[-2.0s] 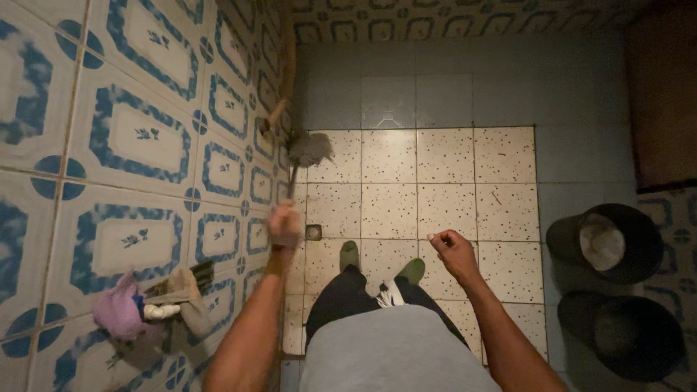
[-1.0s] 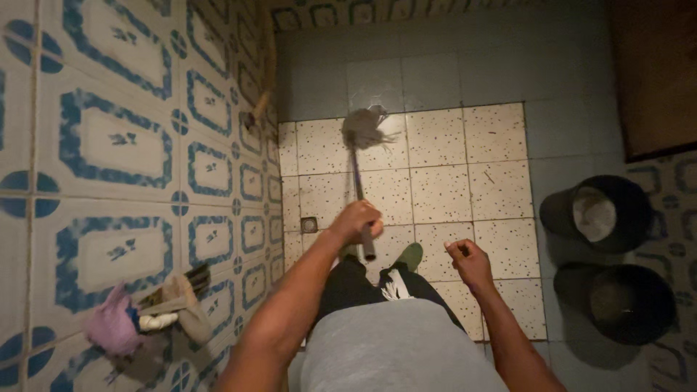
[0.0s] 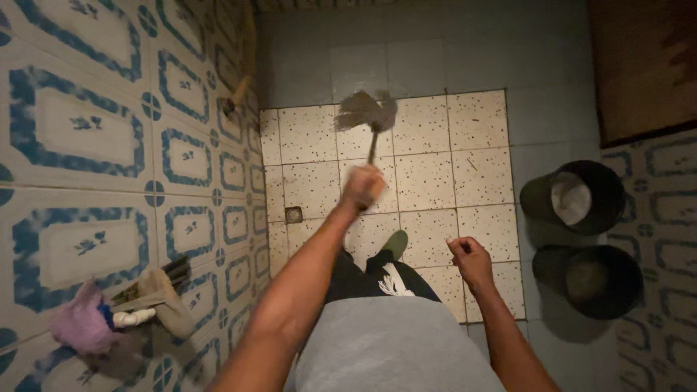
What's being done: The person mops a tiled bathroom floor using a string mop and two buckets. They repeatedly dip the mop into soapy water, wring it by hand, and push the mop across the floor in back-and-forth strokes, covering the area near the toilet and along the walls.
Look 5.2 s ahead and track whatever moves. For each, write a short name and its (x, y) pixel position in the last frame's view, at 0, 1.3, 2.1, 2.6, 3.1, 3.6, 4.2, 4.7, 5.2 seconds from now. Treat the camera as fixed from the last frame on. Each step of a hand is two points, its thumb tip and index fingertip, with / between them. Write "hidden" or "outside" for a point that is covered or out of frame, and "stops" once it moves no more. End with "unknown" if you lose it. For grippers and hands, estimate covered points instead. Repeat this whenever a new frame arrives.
string mop with long handle: (372, 148) (365, 161) (263, 199) (349, 173) (401, 183) (334, 175) (298, 150) (394, 149) (326, 169)
left hand: (376, 180)/(372, 191) (349, 182)/(353, 193) (274, 232)/(276, 242) (338, 204)/(341, 209) (380, 243)/(384, 217) (282, 264)/(277, 256) (278, 269)/(272, 261) (290, 221)/(287, 213) (290, 230)/(286, 222)
right hand: (448, 240)/(450, 246) (439, 242)/(442, 249) (415, 221)/(419, 226) (419, 222)/(417, 232) (454, 253)/(455, 248) (395, 212)/(402, 207) (326, 185)/(322, 189) (414, 206)/(417, 194) (356, 216)/(358, 198)

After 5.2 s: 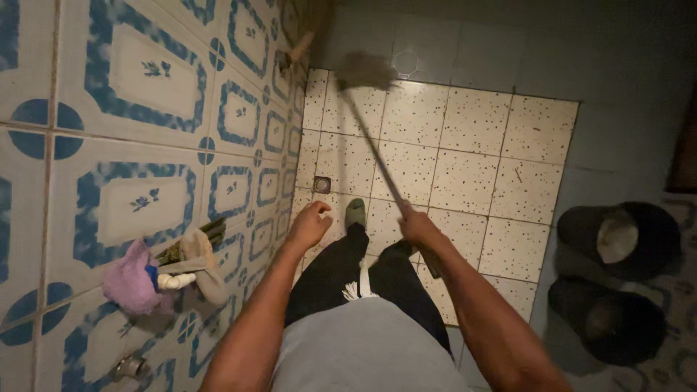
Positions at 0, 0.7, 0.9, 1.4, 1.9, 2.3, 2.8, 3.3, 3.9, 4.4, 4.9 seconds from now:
string mop with long handle: (379, 161) (499, 173) (479, 157) (370, 152) (489, 177) (445, 152) (385, 161) (479, 198) (379, 178) (496, 238) (404, 199)
left hand: (331, 218)/(328, 209) (329, 215)/(327, 205) (320, 230)/(317, 220) (318, 223)/(314, 210) (332, 215)/(331, 207) (308, 237)/(307, 231) (341, 219)/(340, 212) (335, 217)/(314, 190) (332, 232)/(310, 206) (361, 220)/(347, 193) (336, 232)/(320, 210)
right hand: (400, 218)/(405, 198) (504, 231)/(509, 220) (473, 207)/(473, 203) (409, 207)/(411, 190) (485, 233)/(489, 225) (454, 201)/(453, 192) (427, 233)/(430, 220) (484, 264)/(486, 253) (432, 240)/(429, 223) (526, 333)/(530, 316) (451, 269)/(449, 250)

